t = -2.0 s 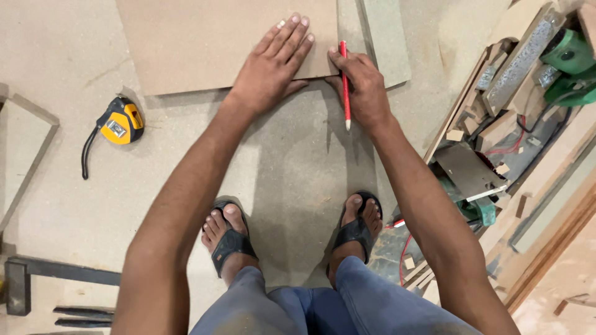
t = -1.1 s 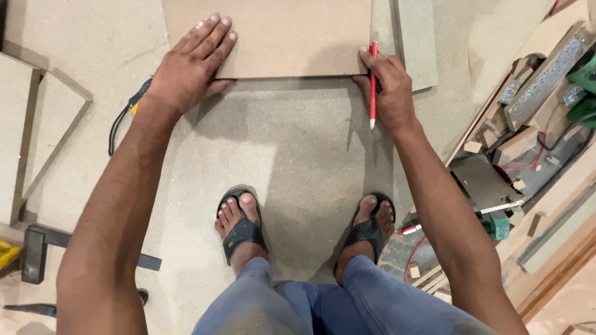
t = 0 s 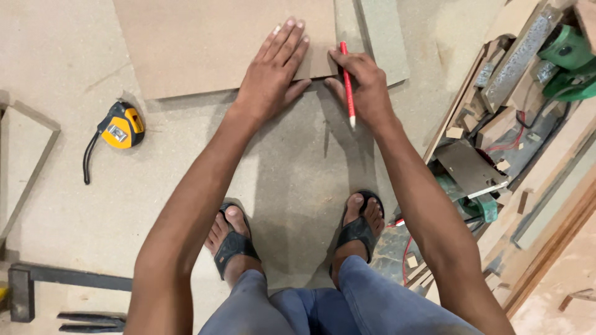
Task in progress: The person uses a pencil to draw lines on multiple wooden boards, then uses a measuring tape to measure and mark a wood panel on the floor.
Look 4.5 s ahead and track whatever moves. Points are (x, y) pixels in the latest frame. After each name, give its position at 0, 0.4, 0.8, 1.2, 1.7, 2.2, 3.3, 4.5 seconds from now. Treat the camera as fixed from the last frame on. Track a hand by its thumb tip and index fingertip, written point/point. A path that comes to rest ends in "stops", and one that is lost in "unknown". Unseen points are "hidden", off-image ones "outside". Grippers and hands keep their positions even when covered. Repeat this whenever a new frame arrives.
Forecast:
red pencil: (348, 86) (365, 65) (377, 66) (361, 67) outside outside (333, 32) (369, 53)
rectangular MDF board: (228, 41) (229, 32) (229, 32) (229, 32) (225, 21) (225, 18) (218, 26) (216, 22)
left hand: (307, 84)/(307, 38) (341, 112)/(377, 95) (347, 126)/(360, 119) (280, 121)/(284, 99) (258, 85)/(278, 96) (254, 80)/(273, 97) (217, 103)/(216, 100) (225, 95)/(239, 99)
right hand: (327, 82)/(332, 49) (347, 57)/(353, 31) (366, 46)/(367, 26) (347, 47)/(347, 30) outside outside (318, 45)/(336, 30) (358, 28)/(341, 25)

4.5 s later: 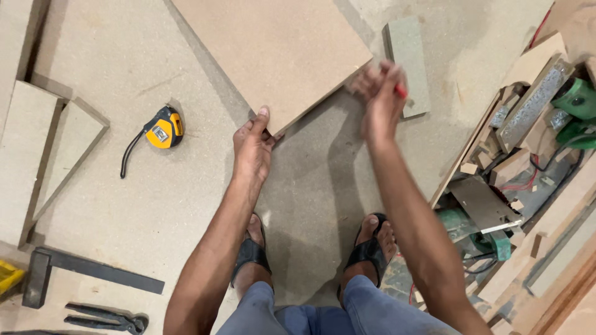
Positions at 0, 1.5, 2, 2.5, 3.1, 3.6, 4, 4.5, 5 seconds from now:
red pencil: (399, 89) (350, 110) (317, 117) (369, 107) (369, 110) (359, 112) (301, 87) (279, 35) (277, 39)
rectangular MDF board: (270, 48) (308, 127) (290, 133) (306, 123) (302, 121) (300, 120) hidden hidden hidden
wooden board with slanted end: hidden (306, 45) (301, 64) (294, 73) (296, 76) (292, 63) (288, 41) (293, 30) (286, 35)
left hand: (266, 110)/(274, 116) (256, 54)/(277, 45) (253, 86)/(257, 91) (279, 140)/(264, 97) (274, 140)/(263, 98) (263, 128)/(256, 88) (261, 124)/(256, 85) (256, 125)/(255, 88) (253, 123)/(250, 85)
right hand: (392, 67)/(375, 63) (333, 100)/(323, 75) (312, 111)/(300, 94) (341, 121)/(353, 80) (352, 114)/(352, 88) (337, 119)/(346, 89) (285, 84)/(278, 55) (260, 31)/outside (263, 31)/outside

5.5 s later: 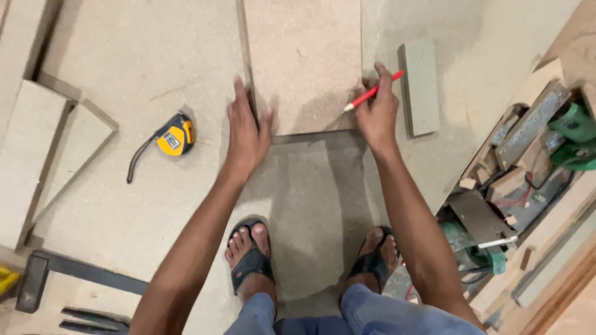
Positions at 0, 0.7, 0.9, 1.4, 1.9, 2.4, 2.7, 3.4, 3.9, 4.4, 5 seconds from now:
red pencil: (372, 91) (368, 125) (415, 77) (434, 66) (401, 97) (432, 119) (411, 125) (428, 106) (391, 113) (386, 86) (389, 121)
rectangular MDF board: (312, 135) (422, 46) (417, 52) (406, 31) (423, 41) (424, 64) stops
wooden board with slanted end: (304, 61) (304, 61) (306, 65) (297, 62) (297, 64) (293, 73) (290, 84) (290, 75) (294, 73) (287, 80) (290, 78)
left hand: (272, 112)/(240, 78) (303, 89)/(297, 51) (352, 107)/(348, 64) (369, 76)/(348, 33) (360, 108)/(348, 64) (351, 119)/(344, 72) (349, 125)/(353, 81) (349, 123)/(341, 79) (347, 125)/(347, 78) stops
right hand: (359, 85)/(377, 60) (353, 118)/(363, 97) (401, 78)/(419, 52) (419, 65)/(437, 42) (394, 89)/(403, 70) (421, 102)/(423, 90) (399, 118)/(397, 117) (412, 120)/(424, 92) (387, 109)/(388, 98) (381, 84)/(380, 75) (385, 117)/(384, 101)

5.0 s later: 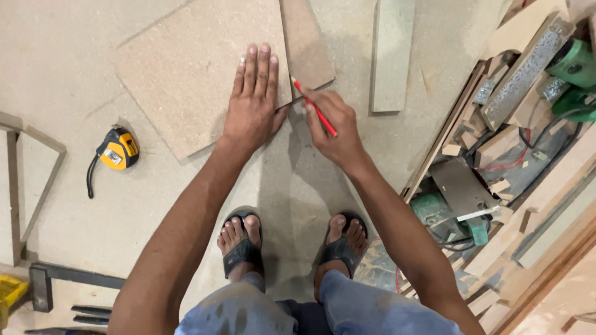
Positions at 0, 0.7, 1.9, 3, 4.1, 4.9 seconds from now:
red pencil: (314, 107) (297, 14) (317, 122) (295, 16) (333, 122) outside
rectangular MDF board: (307, 51) (307, 51) (307, 51) (307, 51) (307, 51) (303, 108)
wooden board with slanted end: (207, 69) (207, 68) (199, 70) (212, 71) (214, 64) (215, 85)
left hand: (288, 109)/(271, 56) (287, 114)/(270, 63) (286, 110)/(267, 58) (258, 60)/(269, 36) (262, 62)/(273, 29) (236, 153)/(236, 140)
right hand: (310, 103)/(302, 85) (290, 2)/outside (313, 120)/(305, 102) (293, 17)/outside (326, 122)/(324, 116) (328, 19)/outside

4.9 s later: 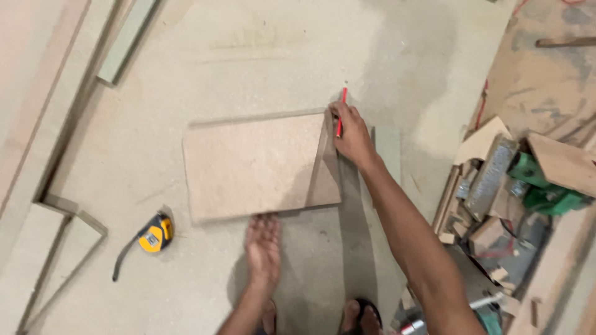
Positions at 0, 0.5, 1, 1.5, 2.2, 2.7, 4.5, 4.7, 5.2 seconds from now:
red pencil: (342, 112) (327, 216) (338, 209) (321, 210) (318, 217) (337, 109) (334, 108) (327, 167) (346, 204)
rectangular MDF board: (326, 179) (254, 207) (230, 183) stops
wooden board with slanted end: (251, 166) (266, 127) (268, 130) (262, 138) (262, 140) (264, 136) (264, 134) (264, 142) (267, 138)
left hand: (260, 221)/(258, 212) (214, 137)/(208, 130) (285, 176)/(286, 128) (292, 200)/(299, 130) (293, 198)/(300, 129) (292, 203)/(299, 135) (292, 192)/(300, 125) (295, 190)/(303, 124) (295, 177)/(291, 125)
right hand: (338, 125)/(334, 104) (324, 226)/(320, 205) (331, 213)/(331, 194) (317, 208)/(313, 194) (316, 215)/(311, 200) (328, 100)/(324, 105) (325, 104)/(323, 108) (324, 164)/(321, 162) (338, 205)/(334, 189)

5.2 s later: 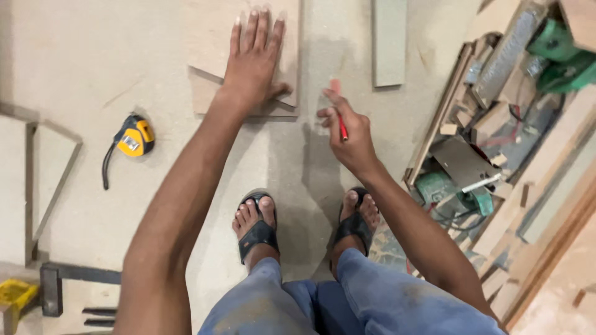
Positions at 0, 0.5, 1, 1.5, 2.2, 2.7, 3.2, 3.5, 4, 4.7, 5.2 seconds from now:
red pencil: (339, 110) (405, 54) (505, 111) (354, 77) (352, 73) (349, 74) (343, 72) (317, 69) (262, 69) (298, 69) (293, 69)
rectangular MDF board: (205, 95) (236, 116) (238, 115) (251, 108) (272, 111) (261, 115) (304, 122) (275, 19) (215, 44) (249, 53) (246, 56)
wooden board with slanted end: (242, 39) (249, 22) (249, 22) (253, 12) (259, 15) (257, 20) (250, 18) (234, 17) (193, 43) (171, 48) (171, 52)
gray-green rectangular block: (389, 39) (393, 36) (497, 83) (478, 51) stops
left hand: (282, 86)/(269, 17) (214, 117)/(174, 92) (200, 106)/(175, 81) (217, 72)/(193, 51) (237, 90)/(208, 76) (225, 89)/(178, 67) (292, 60)/(258, 29) (272, 40)/(227, 25) (199, 37)/(192, 15) (128, 46)/(165, 35) (130, 47)/(170, 39)
right hand: (330, 112)/(325, 93) (358, 75)/(396, 40) (468, 97)/(505, 90) (333, 91)/(345, 62) (325, 75)/(343, 57) (316, 73)/(336, 59) (299, 81)/(313, 63) (258, 103)/(283, 65) (203, 113)/(231, 59) (253, 104)/(265, 61) (245, 106)/(259, 61)

